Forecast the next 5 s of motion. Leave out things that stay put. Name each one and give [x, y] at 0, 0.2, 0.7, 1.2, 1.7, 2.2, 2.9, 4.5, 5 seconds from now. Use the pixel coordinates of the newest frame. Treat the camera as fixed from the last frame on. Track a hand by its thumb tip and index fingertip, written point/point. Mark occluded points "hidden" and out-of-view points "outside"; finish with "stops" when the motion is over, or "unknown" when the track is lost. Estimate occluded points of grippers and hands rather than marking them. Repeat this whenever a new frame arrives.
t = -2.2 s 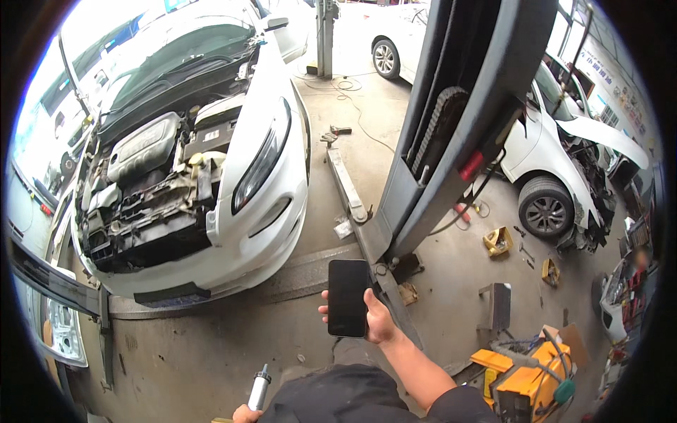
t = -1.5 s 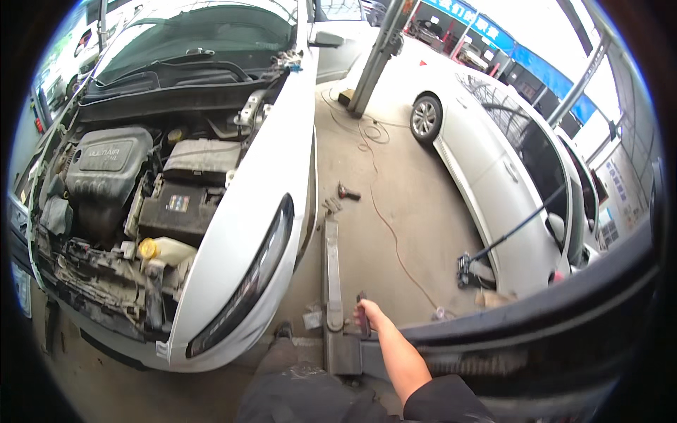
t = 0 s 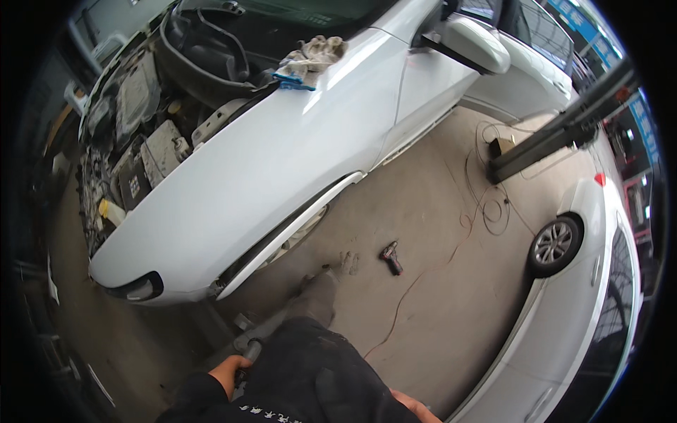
silver and black caulking gun: [248, 356] [260, 366] [289, 356] [303, 354] [308, 338] [434, 254] [453, 239] [426, 186] [409, 176]
white wheel arch trim: [286, 232] [286, 232] [286, 232] [286, 232] [286, 232] [286, 232] [286, 232] [298, 255] [301, 262]
left hand: [255, 368]/[247, 367] [270, 375]/[263, 375] [303, 366]/[295, 369] [317, 364]/[309, 367] [313, 354]/[302, 348] [431, 276]/[422, 255] [466, 240]/[466, 249] [300, 245]/[311, 246] [307, 248]/[315, 248]
right hand: [377, 397]/[372, 387] [389, 385]/[382, 375] [421, 330]/[416, 329] [431, 314]/[422, 306] [413, 308]/[410, 303] [410, 308]/[422, 284] [462, 302]/[460, 278] [461, 236]/[441, 213] [445, 220]/[422, 203]

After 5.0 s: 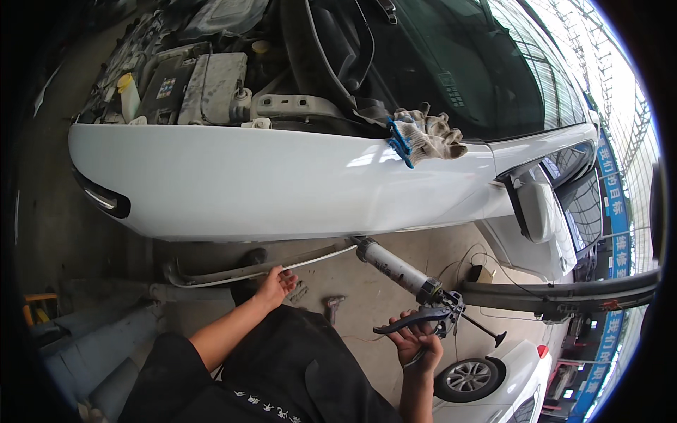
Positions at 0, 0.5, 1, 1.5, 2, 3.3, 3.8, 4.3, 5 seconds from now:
silver and black caulking gun: [420, 286] [417, 281] [417, 287] [422, 287] [422, 286] [411, 294] [412, 297] [409, 296] [418, 297]
white wheel arch trim: [264, 273] [261, 277] [263, 270] [263, 256] stops
right hand: [424, 340]/[415, 313] [421, 327]/[411, 304] [414, 321]/[408, 305] [413, 315]/[404, 302] [415, 311]/[404, 298] [404, 319]/[398, 311] [408, 322]/[396, 303] [402, 321]/[396, 312] [407, 326]/[398, 309]

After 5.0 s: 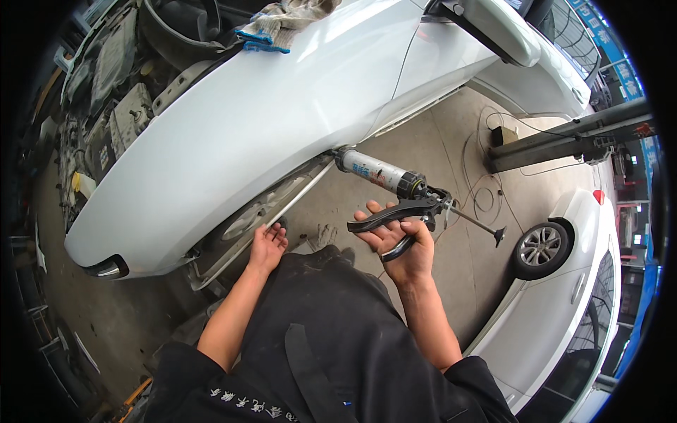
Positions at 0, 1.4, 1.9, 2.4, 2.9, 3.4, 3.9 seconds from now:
silver and black caulking gun: [402, 182] [395, 182] [386, 176] [384, 179] [376, 199] [366, 199] [374, 197]
white wheel arch trim: [264, 227] [267, 240] [267, 242] [266, 237] [264, 227] [267, 224] [272, 217]
left hand: [264, 224]/[275, 226] [276, 227]/[283, 227] [279, 228]/[285, 227] [274, 227]/[283, 226] [267, 219]/[277, 220] [274, 213]/[287, 216] [258, 219]/[272, 223]
right hand: [405, 223]/[388, 207] [423, 234]/[401, 208] [412, 227]/[388, 202] [411, 243]/[390, 213] [411, 265]/[382, 233] [404, 273]/[376, 240] [405, 258]/[376, 232]

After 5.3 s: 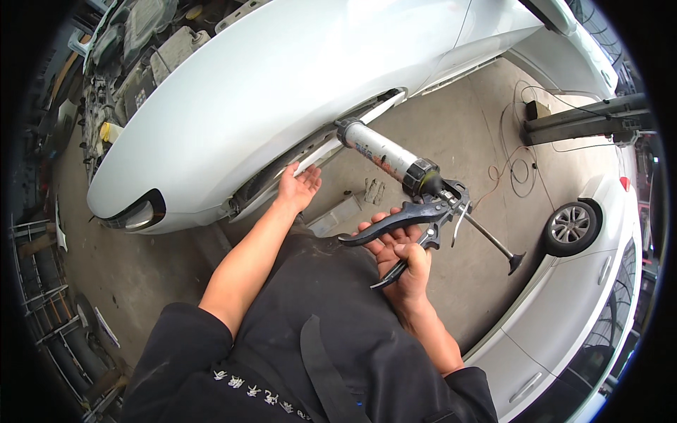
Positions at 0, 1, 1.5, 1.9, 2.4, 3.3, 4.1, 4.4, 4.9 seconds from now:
silver and black caulking gun: [410, 171] [410, 176] [412, 176] [412, 176] [412, 174] [411, 174] [407, 173] [406, 172] [398, 179]
white wheel arch trim: [315, 157] [315, 154] [317, 153] [318, 154] [317, 153] [310, 160] [310, 159] [313, 163] [322, 171]
left hand: [297, 163]/[310, 166] [296, 161]/[309, 165] [297, 161]/[310, 165] [297, 161]/[311, 166] [296, 161]/[310, 165] [298, 162]/[311, 166] [301, 161]/[315, 165] [304, 162]/[316, 170] [282, 194]/[299, 201]
right hand: [399, 250]/[393, 210] [407, 238]/[396, 227] [398, 253]/[392, 210] [389, 256]/[389, 221] [392, 250]/[391, 232] [394, 255]/[392, 242] [402, 279]/[395, 227] [406, 283]/[395, 230] [418, 284]/[397, 233]

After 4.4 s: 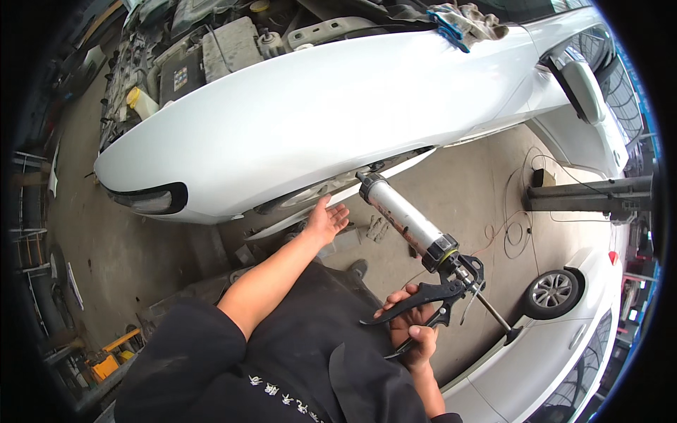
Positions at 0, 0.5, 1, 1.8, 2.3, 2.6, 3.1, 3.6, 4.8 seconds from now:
silver and black caulking gun: [432, 242] [425, 247] [423, 248] [423, 247] [421, 248] [419, 247] [408, 251] [394, 257] [385, 261]
white wheel arch trim: [336, 198] [346, 209] [365, 183] [380, 180] [383, 176] [382, 175] [376, 169] stops
left hand: [329, 195]/[337, 204] [301, 219]/[314, 228] [301, 211]/[315, 215] [323, 204]/[334, 215] [323, 203]/[334, 214] [323, 200]/[334, 213] [365, 200]/[373, 220] [373, 211]/[373, 220] [374, 212]/[376, 221]
right hand: [413, 331]/[410, 286] [423, 334]/[412, 290] [422, 323]/[410, 284] [419, 324]/[404, 285] [410, 319]/[398, 290] [405, 319]/[395, 295] [392, 325]/[385, 296] [375, 322]/[373, 287] [353, 323]/[353, 305]

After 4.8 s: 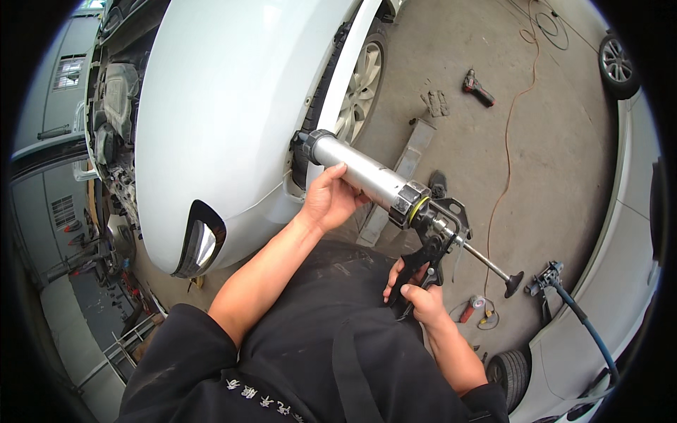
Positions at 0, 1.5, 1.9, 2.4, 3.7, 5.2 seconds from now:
silver and black caulking gun: [399, 198] [406, 203] [410, 192] [426, 191] [375, 206] [320, 224]
left hand: [342, 162]/[362, 160] [348, 167]/[370, 165] [352, 154]/[373, 154] [367, 149]/[383, 150] [301, 223]/[333, 199] [297, 213]/[307, 198]
right hand: [404, 291]/[397, 267] [407, 294]/[403, 274] [407, 285]/[401, 248] [423, 300]/[412, 242] [505, 264]/[437, 239] [332, 213]/[305, 226]

